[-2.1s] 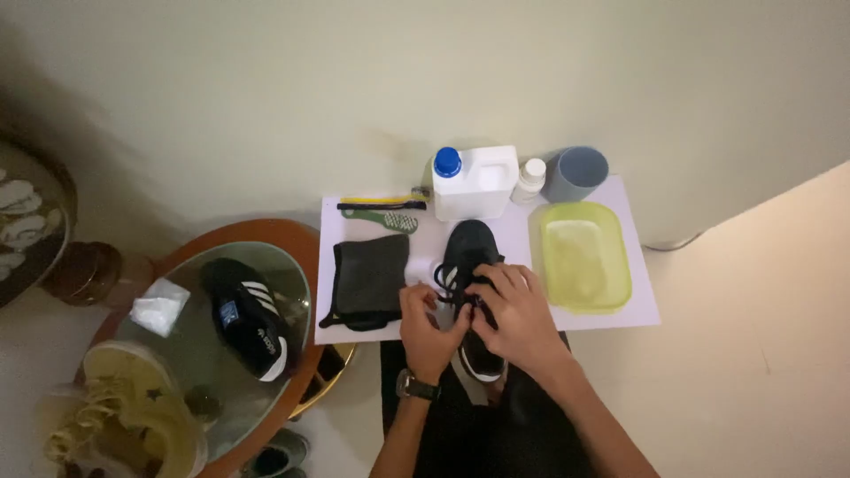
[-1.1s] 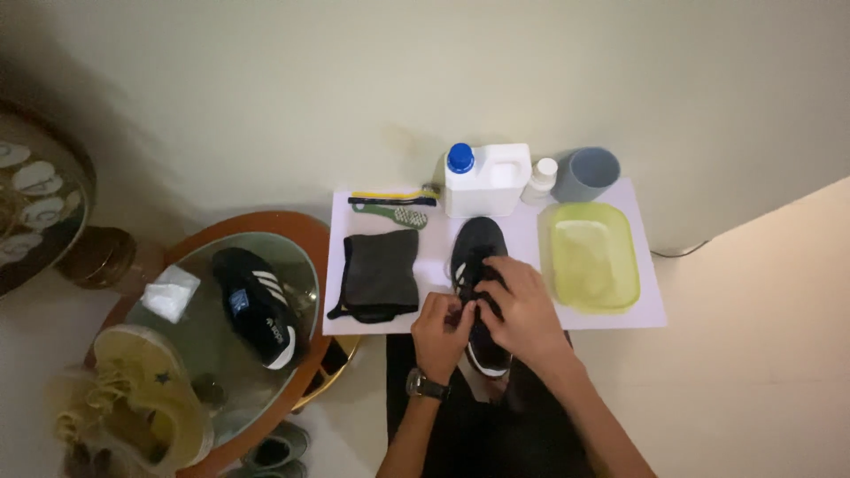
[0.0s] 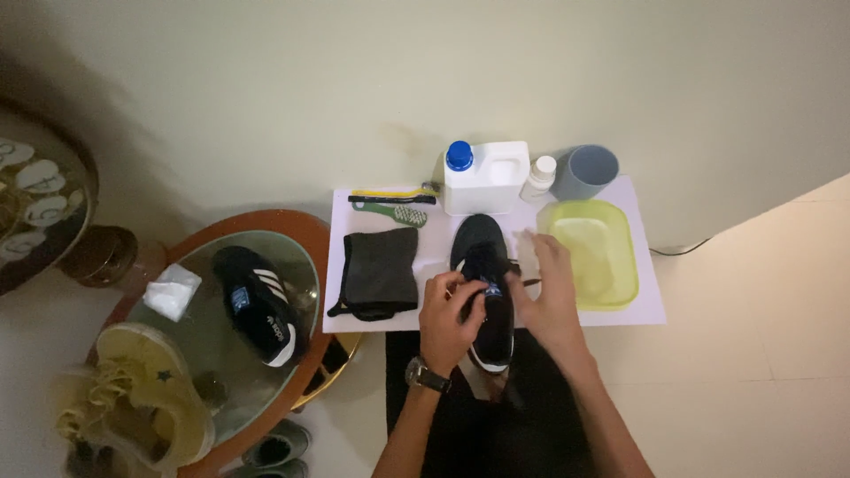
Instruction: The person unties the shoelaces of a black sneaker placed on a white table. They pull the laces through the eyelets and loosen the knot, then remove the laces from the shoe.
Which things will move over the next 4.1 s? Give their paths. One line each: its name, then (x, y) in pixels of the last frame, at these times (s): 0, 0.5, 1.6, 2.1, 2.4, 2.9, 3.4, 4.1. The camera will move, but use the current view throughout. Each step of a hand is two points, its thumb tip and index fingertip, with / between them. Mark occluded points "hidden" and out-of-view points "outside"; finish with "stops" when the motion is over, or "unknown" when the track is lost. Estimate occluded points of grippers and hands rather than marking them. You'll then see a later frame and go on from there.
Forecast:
black shoelace: (502, 271) (505, 282) (465, 273) (487, 264) (469, 272) (493, 266) (461, 265) (521, 269)
left hand: (480, 292)/(483, 285) (504, 289)/(496, 283) (477, 296)/(458, 279) (464, 291)/(457, 302) (466, 288)/(457, 300) (466, 291)/(458, 304) (467, 294)/(453, 274) (462, 291)/(457, 290)
right hand: (512, 274)/(528, 229) (504, 301)/(535, 257) (483, 291)/(487, 277) (519, 266)/(520, 260) (479, 285)/(485, 278) (512, 263)/(516, 255) (480, 301)/(482, 286) (539, 260)/(545, 258)

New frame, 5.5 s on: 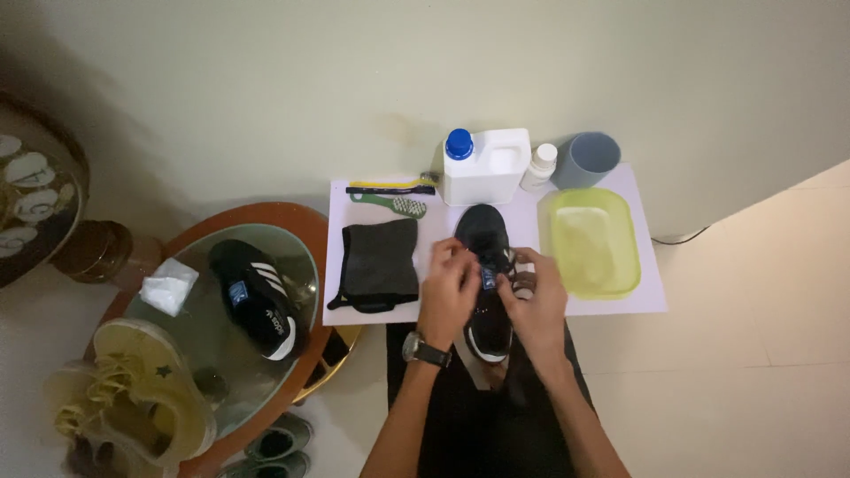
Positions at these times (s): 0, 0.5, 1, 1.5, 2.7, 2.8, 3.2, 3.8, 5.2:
black shoelace: (489, 259) (498, 259) (456, 262) (501, 262) (444, 248) (446, 247) (454, 248) (457, 248) (464, 244)
left hand: (476, 264)/(474, 266) (498, 273)/(497, 264) (426, 265)/(420, 257) (502, 274)/(500, 263) (479, 286)/(456, 261) (476, 288)/(455, 266) (473, 291)/(462, 274) stops
right hand: (499, 279)/(518, 250) (504, 274)/(511, 261) (514, 271)/(515, 256) (516, 271)/(535, 246) (484, 268)/(468, 252) (476, 259)/(470, 256) (480, 236)/(477, 238) (471, 248)/(476, 258) (465, 244)/(485, 249)

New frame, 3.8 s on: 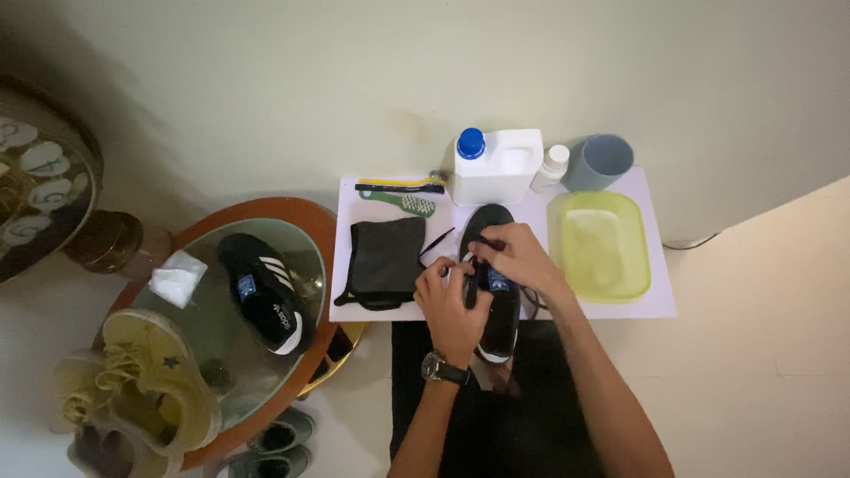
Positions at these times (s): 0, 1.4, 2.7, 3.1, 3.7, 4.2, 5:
black shoelace: (465, 248) (472, 245) (459, 250) (478, 220) (456, 232) (495, 244) (497, 243)
left hand: (480, 293)/(471, 276) (478, 291)/(474, 278) (478, 291)/(470, 278) (479, 291)/(473, 276) (480, 291)/(472, 279) (501, 267)/(502, 258) (516, 282)/(502, 279)
right hand: (479, 249)/(483, 259) (473, 245)/(492, 250) (472, 261)/(479, 266) (493, 225)/(485, 229) (459, 236)/(461, 223) (526, 275)/(524, 263) (526, 253)/(519, 253)

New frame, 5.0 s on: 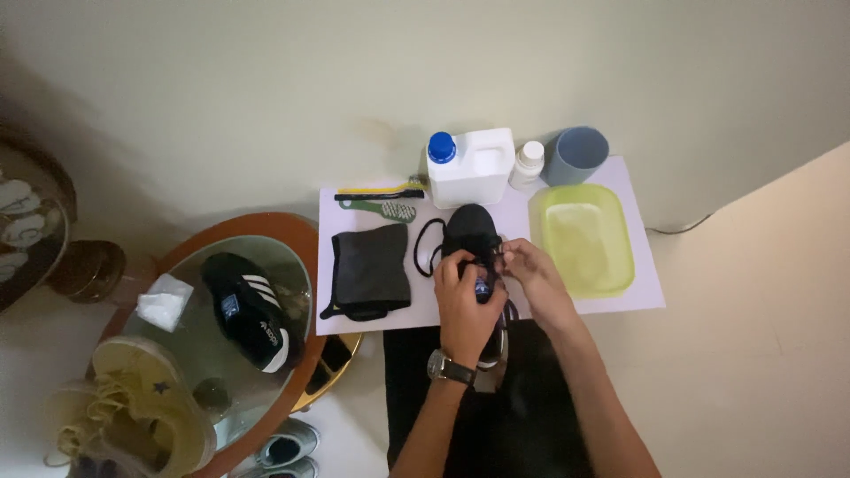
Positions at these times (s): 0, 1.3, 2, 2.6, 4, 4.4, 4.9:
black shoelace: (475, 244) (488, 255) (485, 252) (484, 254) (475, 245) (443, 244) (438, 238)
left hand: (497, 282)/(483, 281) (493, 281)/(481, 278) (494, 279)/(482, 277) (493, 280)/(483, 277) (476, 273)/(461, 261) (433, 261)/(431, 240) (461, 257)/(456, 258)
right hand: (505, 253)/(498, 253) (490, 251)/(481, 245) (513, 239)/(502, 232) (494, 267)/(504, 273) (508, 225)/(491, 238) (443, 244)/(458, 247) (482, 260)/(488, 240)

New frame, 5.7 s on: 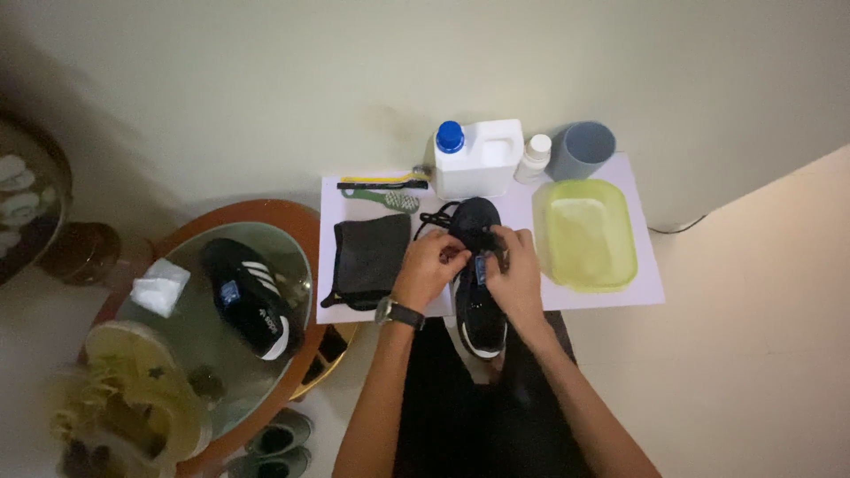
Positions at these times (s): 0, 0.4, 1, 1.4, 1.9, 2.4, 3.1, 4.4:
black shoelace: (453, 227) (451, 218) (455, 215) (464, 221) (457, 230) (451, 229) (442, 232) (429, 222)
left hand: (473, 253)/(465, 250) (474, 234)/(468, 237) (472, 226)/(462, 227) (467, 217)/(453, 235) (436, 240)/(433, 229) (466, 247)/(463, 253) (457, 237)/(457, 241) (443, 247)/(438, 233)

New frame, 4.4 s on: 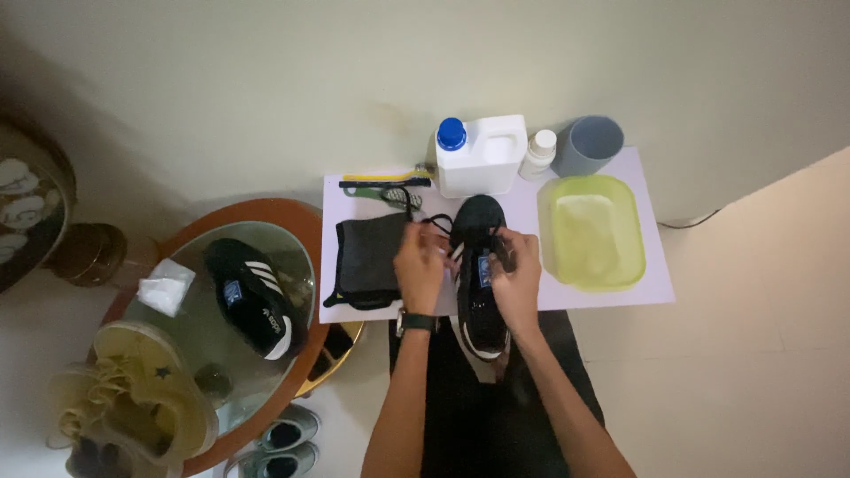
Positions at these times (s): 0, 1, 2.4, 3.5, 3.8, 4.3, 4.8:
black shoelace: (425, 219) (430, 234) (424, 232) (421, 235) stops
left hand: (440, 245)/(435, 230) (494, 264)/(488, 266) stops
right hand: (493, 258)/(496, 233) (500, 250)/(498, 243) (498, 237)/(496, 243) (524, 229)/(516, 246) (519, 258)/(514, 266) (516, 255)/(502, 249) (522, 245)/(500, 258)

